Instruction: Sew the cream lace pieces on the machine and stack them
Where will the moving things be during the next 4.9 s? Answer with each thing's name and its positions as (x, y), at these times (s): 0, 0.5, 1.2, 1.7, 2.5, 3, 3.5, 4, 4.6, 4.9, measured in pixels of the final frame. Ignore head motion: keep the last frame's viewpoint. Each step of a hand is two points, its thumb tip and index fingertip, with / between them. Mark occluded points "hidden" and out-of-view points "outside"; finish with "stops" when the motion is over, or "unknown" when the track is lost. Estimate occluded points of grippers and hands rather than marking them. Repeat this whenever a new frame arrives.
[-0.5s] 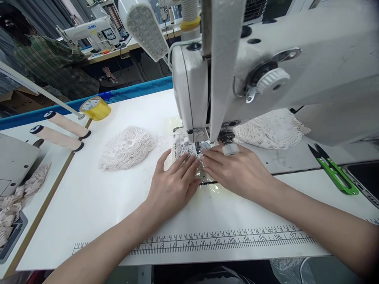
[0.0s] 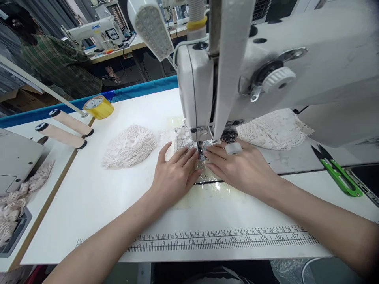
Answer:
cream lace piece: (187, 143) (183, 142) (125, 196) (119, 142) (128, 144) stops
cream lace piece: (276, 129) (276, 129) (276, 129) (276, 129) (276, 129) (266, 125) (261, 131) (272, 130) (213, 213) (192, 203)
left hand: (200, 167)/(201, 153) (172, 153)/(175, 157) (110, 177)/(123, 175) (109, 125)/(113, 129) (113, 133)/(113, 135) (199, 175)/(196, 181) (194, 173)/(191, 179) (195, 174)/(189, 181) (202, 203)/(211, 201) (199, 183)/(192, 189)
right hand: (209, 159)/(208, 155) (208, 165)/(194, 156) (123, 184)/(137, 189) (127, 128)/(133, 131) (184, 176)/(181, 181) (256, 140)/(247, 139) (267, 135)/(253, 133) (246, 137)/(240, 141) (226, 196)/(230, 200) (222, 197)/(221, 186)

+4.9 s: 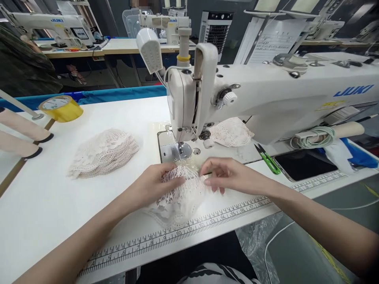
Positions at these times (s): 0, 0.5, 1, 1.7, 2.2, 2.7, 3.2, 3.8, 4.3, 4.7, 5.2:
cream lace piece: (179, 196) (174, 195) (181, 186) (179, 190) (177, 193) (181, 193) (185, 193) (190, 176) (189, 172) stops
left hand: (184, 177)/(178, 184) (179, 173)/(173, 175) (175, 173)/(171, 181) (179, 176)/(173, 184) (175, 178)/(189, 177) (174, 176)/(184, 173) (186, 180)/(179, 187) (189, 180)/(190, 167) (188, 174)/(187, 161) (188, 172)/(187, 159) (187, 170)/(186, 158)
right hand: (204, 184)/(202, 178) (183, 171)/(185, 172) (191, 172)/(187, 172) (189, 175)/(185, 174) (193, 188)/(192, 188) (193, 187)/(192, 188) (191, 170)/(189, 175) (190, 152)/(191, 154) (190, 158)/(189, 155) (192, 156)/(189, 153) (192, 156)/(187, 151)

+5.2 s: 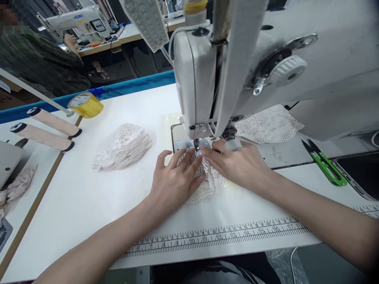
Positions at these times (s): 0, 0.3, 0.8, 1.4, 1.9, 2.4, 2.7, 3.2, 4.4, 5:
cream lace piece: (205, 174) (204, 172) (198, 162) (199, 154) (198, 162) (196, 157) (197, 154) (195, 151) (188, 142) (188, 141)
left hand: (203, 172)/(202, 157) (203, 170)/(202, 154) (194, 183)/(191, 187) (196, 161)/(184, 170) (195, 180)/(205, 171) (195, 176)/(205, 167) (194, 169)/(203, 159) (192, 162)/(200, 155) (197, 168)/(202, 156) (197, 172)/(199, 160)
right hand: (209, 154)/(203, 148) (210, 152)/(204, 145) (219, 170)/(220, 175) (212, 148)/(210, 152) (214, 170)/(211, 178) (216, 164)/(207, 171) (213, 159)/(205, 163) (210, 152)/(203, 156) (207, 151)/(203, 152) (205, 159)/(203, 154)

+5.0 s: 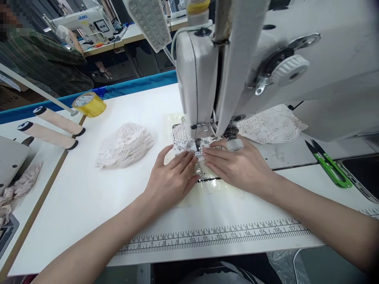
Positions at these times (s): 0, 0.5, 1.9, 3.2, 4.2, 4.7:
cream lace piece: (189, 140) (188, 137) (206, 170) (205, 163) stops
left hand: (198, 171)/(200, 160) (199, 168)/(201, 155) (199, 171)/(203, 157) (196, 172)/(201, 169) (194, 174)/(201, 162) (194, 171)/(201, 159)
right hand: (206, 159)/(204, 154) (206, 155)/(204, 149) (220, 157)/(209, 156) (203, 185)/(205, 161) (219, 162)/(207, 170) (221, 160)/(207, 167)

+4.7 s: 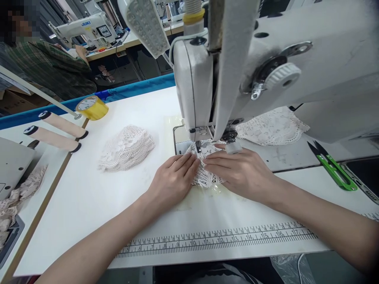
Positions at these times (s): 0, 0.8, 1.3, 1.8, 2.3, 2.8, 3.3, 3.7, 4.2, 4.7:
cream lace piece: (204, 166) (200, 156) (196, 150) (194, 145) (187, 137) (184, 134) (186, 158) (191, 188) (191, 178) (188, 179)
left hand: (194, 173)/(201, 161) (193, 170)/(203, 160) (198, 171)/(201, 158) (200, 173)/(199, 156) (198, 164)/(196, 147) (196, 162)/(194, 144) (194, 178)/(205, 167) (195, 169)/(191, 172) (201, 174)/(195, 172) (195, 173)/(190, 173)
right hand: (221, 162)/(207, 170) (215, 162)/(203, 164) (214, 161)/(204, 162) (206, 165)/(204, 162) (205, 158)/(203, 156) (210, 153)/(213, 151) (213, 153)/(212, 153) (197, 191)/(195, 175) (200, 180)/(203, 173) (196, 183)/(192, 174)

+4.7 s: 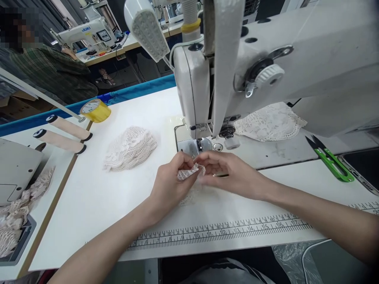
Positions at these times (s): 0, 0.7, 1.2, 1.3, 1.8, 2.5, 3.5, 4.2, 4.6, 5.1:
cream lace piece: (190, 175) (193, 175) (194, 177) (194, 177) (195, 178) (197, 181) (194, 159) (194, 157) (193, 156) (196, 152)
left hand: (197, 169)/(192, 170) (183, 170)/(193, 168) (190, 171)/(198, 170) (190, 171)/(198, 170) (195, 176)/(199, 172) (199, 176)/(197, 175) (204, 172)/(207, 158) (205, 172)/(207, 156) (206, 170)/(206, 155) (206, 177)/(203, 165)
right hand: (198, 179)/(194, 170) (204, 168)/(205, 172) (208, 170)/(205, 171) (208, 171)/(207, 172) (210, 167)/(208, 170) (209, 167)/(207, 173) (217, 155)/(208, 154) (218, 155)/(207, 152) (217, 154)/(207, 150) (216, 155)/(204, 154)

